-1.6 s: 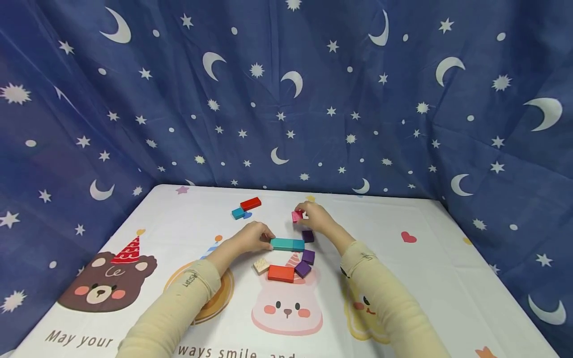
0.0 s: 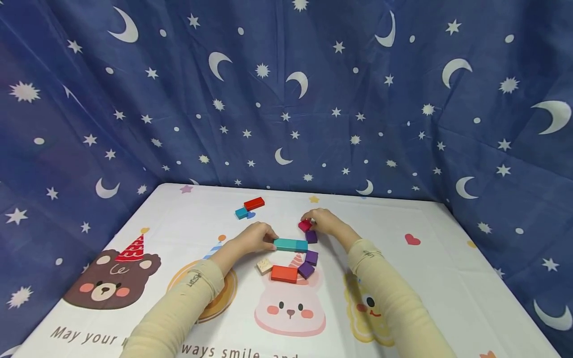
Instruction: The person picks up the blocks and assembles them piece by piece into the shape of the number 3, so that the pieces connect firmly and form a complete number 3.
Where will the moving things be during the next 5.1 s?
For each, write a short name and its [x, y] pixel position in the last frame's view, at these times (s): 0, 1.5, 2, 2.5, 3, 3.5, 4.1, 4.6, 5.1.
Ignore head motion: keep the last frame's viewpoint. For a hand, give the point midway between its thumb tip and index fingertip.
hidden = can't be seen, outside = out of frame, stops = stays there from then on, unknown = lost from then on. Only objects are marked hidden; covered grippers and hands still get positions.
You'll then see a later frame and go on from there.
left hand: [276, 244] [276, 244] [276, 244] [277, 243] [273, 235] [261, 229] [249, 217] [242, 211] [241, 213]
right hand: [305, 226] [306, 224] [308, 223] [309, 221] [305, 218] [296, 216] [286, 211] [281, 209] [271, 211]

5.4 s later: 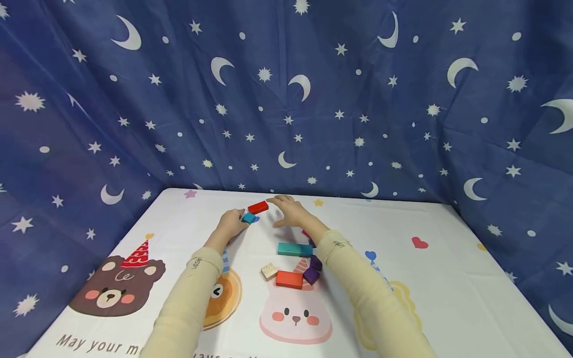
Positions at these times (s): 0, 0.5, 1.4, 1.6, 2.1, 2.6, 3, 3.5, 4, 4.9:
long red block: [258, 208] [258, 208] [256, 209] [256, 209] [263, 216] [274, 213] [280, 221] [287, 228] [292, 227] [294, 222]
small teal-blue block: [248, 218] [251, 216] [225, 232] [221, 231] [226, 233] [240, 229] [251, 225] [248, 226] [247, 225] [258, 226]
left hand: [245, 217] [249, 219] [224, 234] [222, 234] [227, 235] [240, 230] [251, 227] [248, 228] [247, 227] [258, 227]
right hand: [269, 213] [267, 212] [257, 209] [258, 210] [267, 215] [275, 215] [280, 223] [287, 228] [292, 228] [294, 223]

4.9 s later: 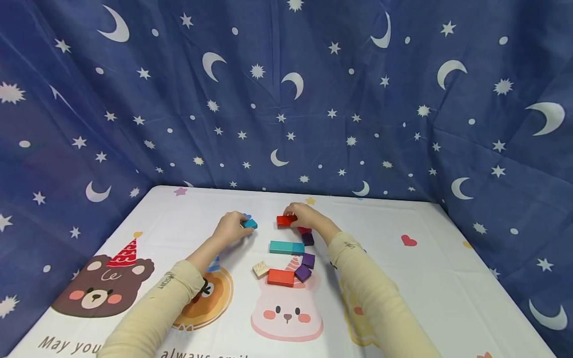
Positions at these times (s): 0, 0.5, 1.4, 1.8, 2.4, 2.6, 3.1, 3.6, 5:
small teal-blue block: [250, 225] [255, 227] [257, 229] [260, 228] [262, 224] [265, 224] [271, 223] stops
left hand: [249, 225] [254, 228] [257, 230] [260, 229] [262, 225] [264, 225] [269, 225] stops

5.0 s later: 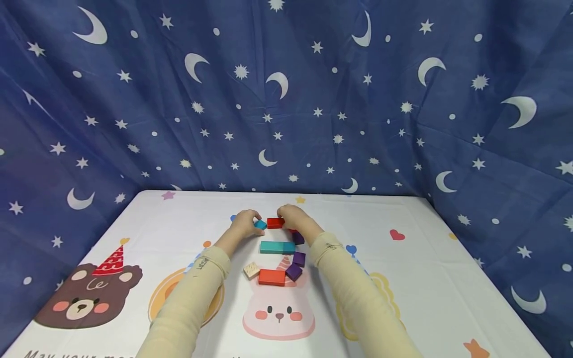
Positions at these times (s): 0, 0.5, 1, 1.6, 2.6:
left hand: [262, 226] [261, 225] [261, 225] [259, 219] [247, 198]
right hand: [280, 223] [279, 223] [279, 223] [284, 215] [310, 194]

